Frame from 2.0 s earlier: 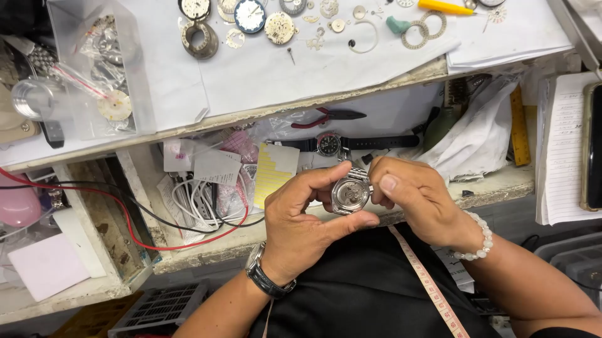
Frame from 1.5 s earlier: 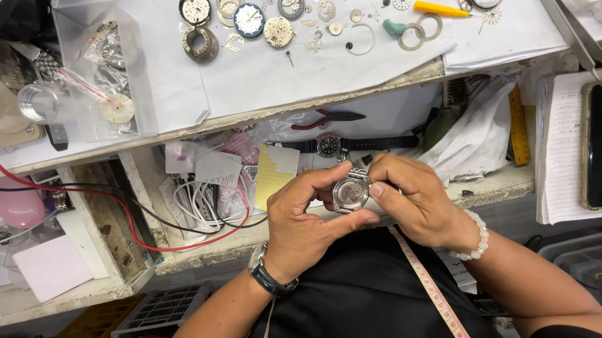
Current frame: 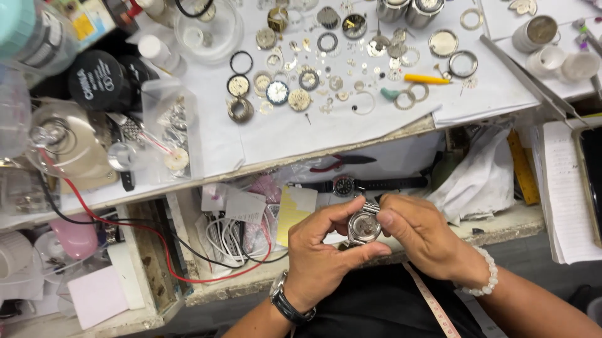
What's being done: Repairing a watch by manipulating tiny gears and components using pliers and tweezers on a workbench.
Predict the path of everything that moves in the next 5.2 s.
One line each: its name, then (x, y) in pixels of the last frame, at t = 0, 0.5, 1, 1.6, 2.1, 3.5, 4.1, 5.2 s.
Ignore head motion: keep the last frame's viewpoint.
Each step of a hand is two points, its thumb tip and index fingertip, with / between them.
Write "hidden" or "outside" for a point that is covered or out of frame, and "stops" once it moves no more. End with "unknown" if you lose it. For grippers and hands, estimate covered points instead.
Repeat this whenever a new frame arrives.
silver watch with metal bracelet: (364, 226) (363, 220) (342, 209) (298, 139) stops
small silver watch crown: hidden hidden hidden hidden (468, 108) (482, 107) stops
left hand: (385, 248)/(362, 200) (385, 242)/(363, 192) (355, 235)/(347, 186) (296, 157)/(290, 95) (304, 157)/(283, 117) (384, 245)/(380, 221) (334, 252)/(332, 256) (326, 242)/(325, 240)
right hand: (383, 214)/(397, 235) (383, 213)/(394, 232) (388, 187)/(375, 187) (344, 120)/(356, 114) (460, 104)/(467, 102) (436, 145)/(445, 153) (348, 243)/(341, 232) (381, 161)/(383, 143)

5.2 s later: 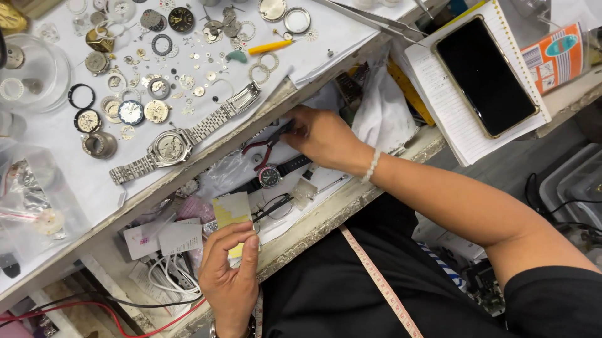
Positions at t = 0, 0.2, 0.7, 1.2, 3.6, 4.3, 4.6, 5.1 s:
blue-handled cutters: hidden hidden hidden hidden (397, 103) (274, 208) (281, 205) (281, 204)
white cloth: (384, 113) (389, 95) (343, 120) (345, 116) (391, 88) (395, 111) stops
thin watch winding stem: hidden hidden hidden hidden hidden (230, 209) (239, 200) (240, 198)
left hand: (252, 237)/(251, 235) (257, 240)/(256, 238) (262, 242)/(262, 239) (258, 251)/(258, 247) (395, 157)/(393, 168) (226, 215)/(224, 211) (235, 206)/(235, 199) (239, 202)/(234, 196)
right hand: (283, 138)/(281, 120) (331, 152)/(329, 118) (343, 116)/(340, 101) (400, 117)/(401, 127) (402, 93)/(396, 81) (273, 224)/(260, 216) (278, 221)/(270, 217) (274, 212)/(259, 210)

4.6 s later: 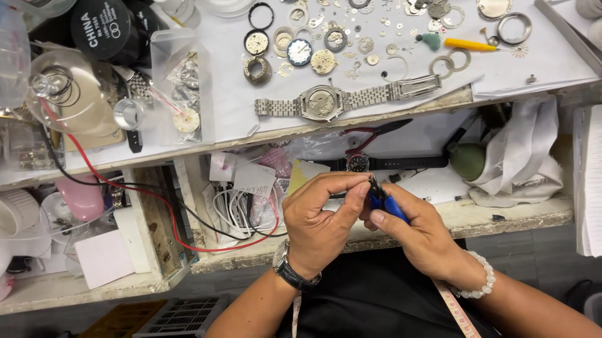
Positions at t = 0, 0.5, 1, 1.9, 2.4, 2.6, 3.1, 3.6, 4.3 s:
blue-handled cutters: (381, 199) (386, 199) (392, 201) (394, 199) (393, 198) (393, 197) (426, 170) (450, 134) (450, 134)
thin watch winding stem: (370, 180) (374, 180) (379, 181) (381, 181) (381, 181) (383, 181) (364, 167) (376, 185) (442, 165)
left hand: (363, 185)/(365, 178) (370, 182)/(368, 175) (375, 184)/(371, 177) (378, 184)/(374, 177) (379, 185)/(376, 177) (382, 185)/(379, 178) (352, 173)/(359, 164) (367, 183)/(373, 182) (392, 155)/(386, 148)
right hand: (375, 214)/(363, 204) (378, 203)/(361, 194) (381, 203)/(364, 189) (385, 206)/(368, 188) (379, 198)/(368, 188) (370, 198)/(368, 193) (420, 184)/(407, 152) (415, 190)/(419, 166) (447, 169)/(450, 166)

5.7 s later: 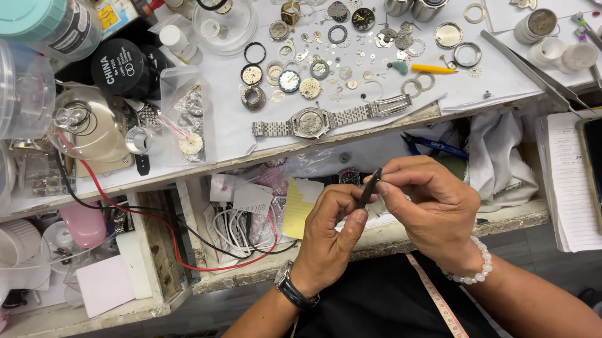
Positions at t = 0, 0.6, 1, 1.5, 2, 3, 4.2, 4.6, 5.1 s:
red-handled pliers: (369, 189) (355, 193) (346, 195) (313, 193) (318, 195) (335, 195) stops
thin watch winding stem: (379, 176) (363, 177) (353, 179) (315, 176) (321, 179) (342, 171) (349, 176) (349, 178) (354, 175)
small silver watch crown: (486, 94) (486, 94) (486, 94) (486, 94) (486, 94) (362, 181) (355, 176) stops
left hand: (361, 212)/(357, 214) (350, 207)/(358, 211) (367, 202)/(344, 214) (329, 197)/(320, 213) (342, 202)/(325, 214) (366, 196)/(339, 213) (360, 194)/(345, 205) (359, 191)/(347, 198) (355, 191)/(345, 210)
right hand: (380, 186)/(386, 181) (368, 182)/(371, 183) (362, 188)/(364, 186) (412, 176)/(411, 174) (485, 103)/(493, 80) (369, 186)/(367, 177) (354, 184)/(360, 173) (354, 183)/(359, 174) (363, 173)/(356, 189)

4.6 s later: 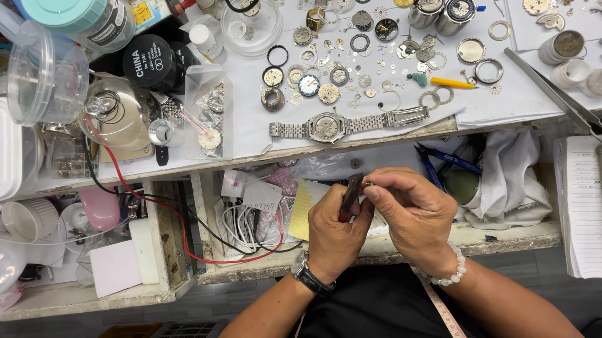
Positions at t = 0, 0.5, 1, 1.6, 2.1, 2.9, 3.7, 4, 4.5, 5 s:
left hand: (372, 197)/(360, 203) (368, 197)/(357, 215) (364, 196)/(356, 214) (363, 196)/(352, 215) stops
right hand: (368, 189)/(374, 180) (380, 179)/(370, 194) (369, 187)/(375, 182) (366, 187)/(370, 181) (368, 186)/(370, 180) (370, 180)/(365, 187) (364, 182)/(360, 180) (363, 184)/(364, 177) (362, 184)/(362, 179) (365, 188)/(363, 190)

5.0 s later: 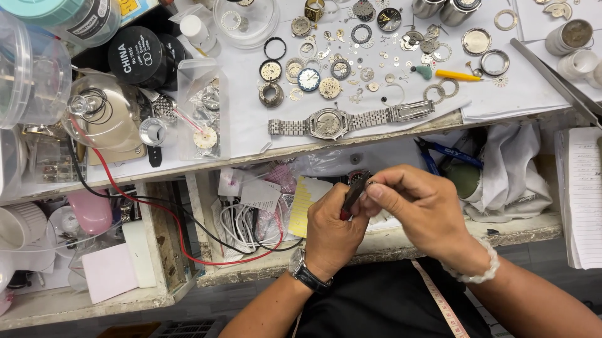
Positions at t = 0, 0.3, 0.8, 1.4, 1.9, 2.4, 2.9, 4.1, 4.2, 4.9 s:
red-handled pliers: (355, 192) (357, 195) (357, 197) (358, 197) (380, 169) (385, 156) (385, 156) hidden hidden hidden
thin watch winding stem: (366, 182) (370, 183) (370, 186) (372, 186) (423, 179) (423, 184) hidden (336, 139) (335, 139) (338, 146)
small silver watch crown: (371, 183) (373, 185) (374, 188) (378, 188) (431, 181) (431, 185) hidden (338, 141) (337, 141) (340, 148)
left hand: (364, 197)/(353, 215) (367, 197)/(355, 216) (366, 198)/(355, 218) (373, 201)/(360, 216) (375, 180)/(375, 167) (406, 179)/(416, 162) (342, 204)/(341, 185) (323, 134)/(316, 86) (323, 134)/(316, 86) (321, 144)/(319, 99)
right hand: (370, 187)/(368, 189) (373, 184)/(374, 181) (375, 190)/(372, 188) (376, 191)/(378, 185) (424, 184)/(430, 173) (429, 187)/(438, 177) (378, 206)/(382, 198) (334, 139)/(345, 140) (333, 140)/(346, 139) (342, 150)/(348, 147)

